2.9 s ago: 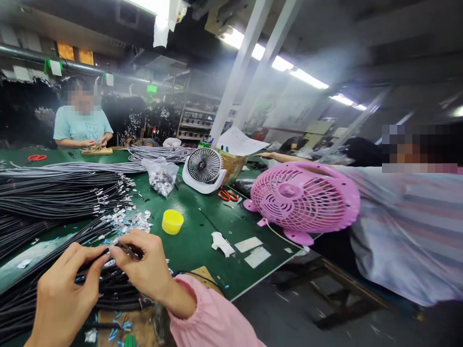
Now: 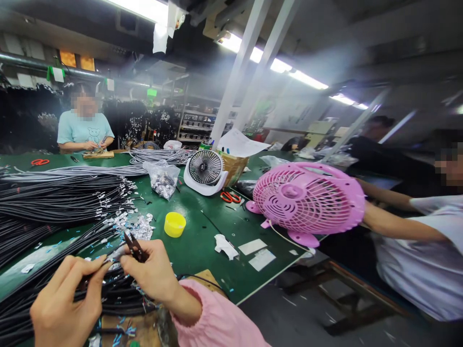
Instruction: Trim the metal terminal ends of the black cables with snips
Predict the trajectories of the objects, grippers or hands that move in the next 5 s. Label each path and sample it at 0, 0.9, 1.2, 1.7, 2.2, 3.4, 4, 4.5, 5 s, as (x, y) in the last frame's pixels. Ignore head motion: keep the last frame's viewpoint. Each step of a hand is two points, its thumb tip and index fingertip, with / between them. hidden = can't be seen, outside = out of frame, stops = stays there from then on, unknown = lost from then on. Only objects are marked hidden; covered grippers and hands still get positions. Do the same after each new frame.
small black thread snips: (135, 249) (137, 257) (134, 265) (134, 267) (144, 251) (133, 258) (137, 257) (135, 256) (137, 264)
black cable: (90, 276) (94, 277) (89, 274) (98, 270) (101, 299) (93, 278) (93, 280) (83, 272) (83, 278)
left hand: (100, 263)/(104, 270) (105, 260)/(113, 269) (104, 261)/(111, 270) (110, 258)/(110, 273) (124, 291)/(106, 320) (110, 264)/(109, 276) (102, 264)/(108, 273) (98, 261)/(99, 258) (101, 265)/(101, 261)
right hand: (117, 260)/(121, 272) (117, 266)/(135, 274) (110, 277)/(124, 279) (91, 271)/(117, 282) (131, 246)/(134, 259) (117, 263)/(121, 267) (119, 263)/(132, 274) (117, 256)/(111, 245) (110, 267)/(110, 271)

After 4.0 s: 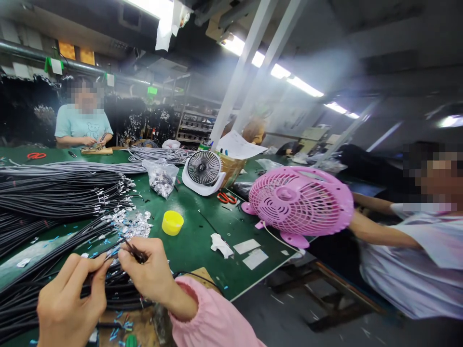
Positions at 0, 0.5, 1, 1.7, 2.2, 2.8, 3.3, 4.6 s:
small black thread snips: (136, 254) (134, 253) (135, 261) (137, 263) (129, 264) (141, 237) (176, 215) (133, 257)
black cable: (91, 275) (82, 267) (82, 273) (77, 272) (80, 280) (88, 275) (79, 274) (79, 270)
left hand: (101, 260)/(106, 268) (98, 256)/(98, 254) (101, 260)/(100, 256) (105, 255)/(98, 278) (104, 263)/(99, 281) (114, 266)/(101, 286) (100, 261)/(89, 280) (92, 266)/(98, 263)
right hand: (117, 259)/(131, 270) (116, 252)/(110, 241) (109, 263)/(108, 267) (113, 258)/(105, 259) (96, 270)/(111, 275) (110, 250)/(119, 270) (145, 206)/(153, 230) (113, 255)/(104, 252)

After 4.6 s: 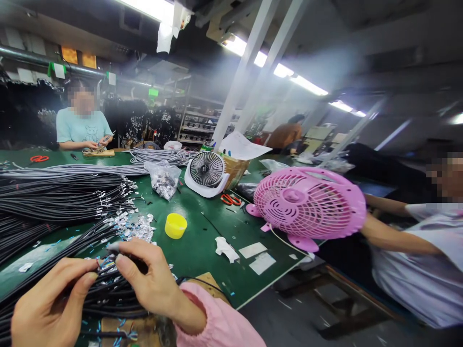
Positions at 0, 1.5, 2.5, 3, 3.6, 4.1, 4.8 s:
small black thread snips: (135, 262) (138, 270) (131, 270) (138, 271) (149, 239) (137, 257) (137, 282)
black cable: (81, 276) (81, 279) (87, 282) (84, 286) (84, 281) (80, 278) (82, 289)
left hand: (94, 272)/(100, 268) (95, 270)/(100, 271) (116, 268)/(113, 279) (109, 266)/(98, 303) (114, 268)/(106, 284) (110, 272)/(104, 277) (116, 273)/(101, 308)
right hand: (116, 259)/(106, 257) (115, 266)/(108, 266) (107, 271)/(108, 278) (108, 274)/(117, 284) (127, 239)/(143, 256) (109, 255)/(123, 269) (104, 291)/(118, 304)

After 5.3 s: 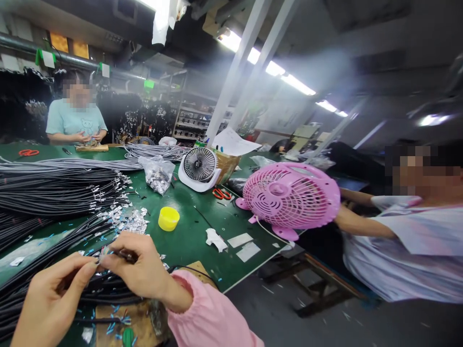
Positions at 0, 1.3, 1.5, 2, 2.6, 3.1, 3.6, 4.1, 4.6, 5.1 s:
small black thread snips: (126, 255) (134, 257) (131, 253) (130, 253) (130, 252) (130, 246) (131, 252) (125, 264) (152, 222) (141, 231)
black cable: (77, 272) (79, 271) (81, 272) (81, 273) (81, 273) (80, 272) (80, 272) (84, 278) (63, 247) hidden
left hand: (110, 264)/(105, 270) (98, 261)/(95, 266) (99, 262)/(97, 267) (103, 262)/(98, 269) (103, 261)/(97, 271) (101, 262)/(101, 268) (104, 262)/(102, 266) (102, 263)/(107, 254) (77, 239)/(71, 230) (80, 218)/(75, 216)
right hand: (98, 253)/(105, 265) (110, 253)/(110, 263) (109, 255)/(131, 266) (108, 260)/(127, 268) (111, 258)/(126, 270) (110, 255)/(124, 264) (110, 259)/(123, 268) (98, 267)/(106, 268) (132, 213)/(126, 237) (122, 221)/(120, 242)

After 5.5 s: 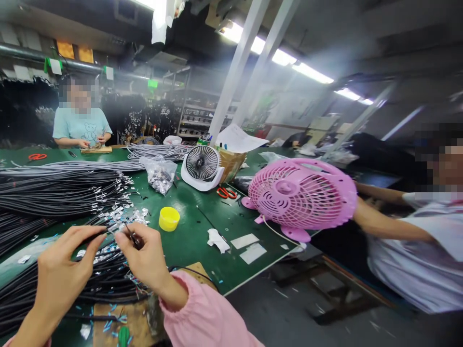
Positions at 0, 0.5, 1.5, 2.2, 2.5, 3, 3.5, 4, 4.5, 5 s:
small black thread snips: (134, 238) (138, 240) (127, 247) (128, 250) (130, 254) (133, 252) (135, 242) (121, 274) (141, 232) (132, 253)
black cable: (87, 240) (88, 251) (80, 256) (80, 257) (82, 256) (83, 257) (84, 264) (88, 259) (86, 259) (84, 259)
left hand: (103, 232)/(108, 232) (102, 244)/(109, 236) (98, 256)/(97, 254) (94, 246)/(99, 245) (99, 245)/(96, 265) (105, 245)/(103, 254) (101, 251)/(107, 260) (104, 246)/(105, 262) unknown
right hand: (113, 236)/(117, 246) (117, 238)/(122, 248) (104, 244)/(102, 250) (106, 237)/(112, 264) (103, 242)/(107, 266) (108, 250)/(119, 267) (112, 241)/(123, 258) (109, 253)/(101, 261) (116, 231)/(114, 231) (108, 245)/(106, 253)

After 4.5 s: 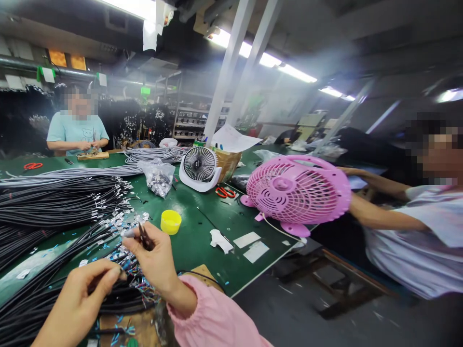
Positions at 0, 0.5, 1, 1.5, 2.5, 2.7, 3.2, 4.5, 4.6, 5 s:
small black thread snips: (145, 238) (137, 261) (135, 242) (129, 258) (133, 257) (130, 261) (134, 256) (136, 256) (136, 256) (120, 281)
black cable: (90, 270) (87, 271) (86, 278) (87, 276) (88, 276) (88, 281) (89, 272) (92, 274) (90, 274) (95, 280)
right hand: (118, 239)/(117, 239) (111, 254)/(110, 263) (110, 259)/(122, 268) (88, 270)/(114, 270) (106, 265)/(119, 272) (103, 269)/(120, 278) (109, 259)/(116, 267) (110, 254)/(120, 269) (107, 254)/(113, 262) (115, 261)/(118, 274)

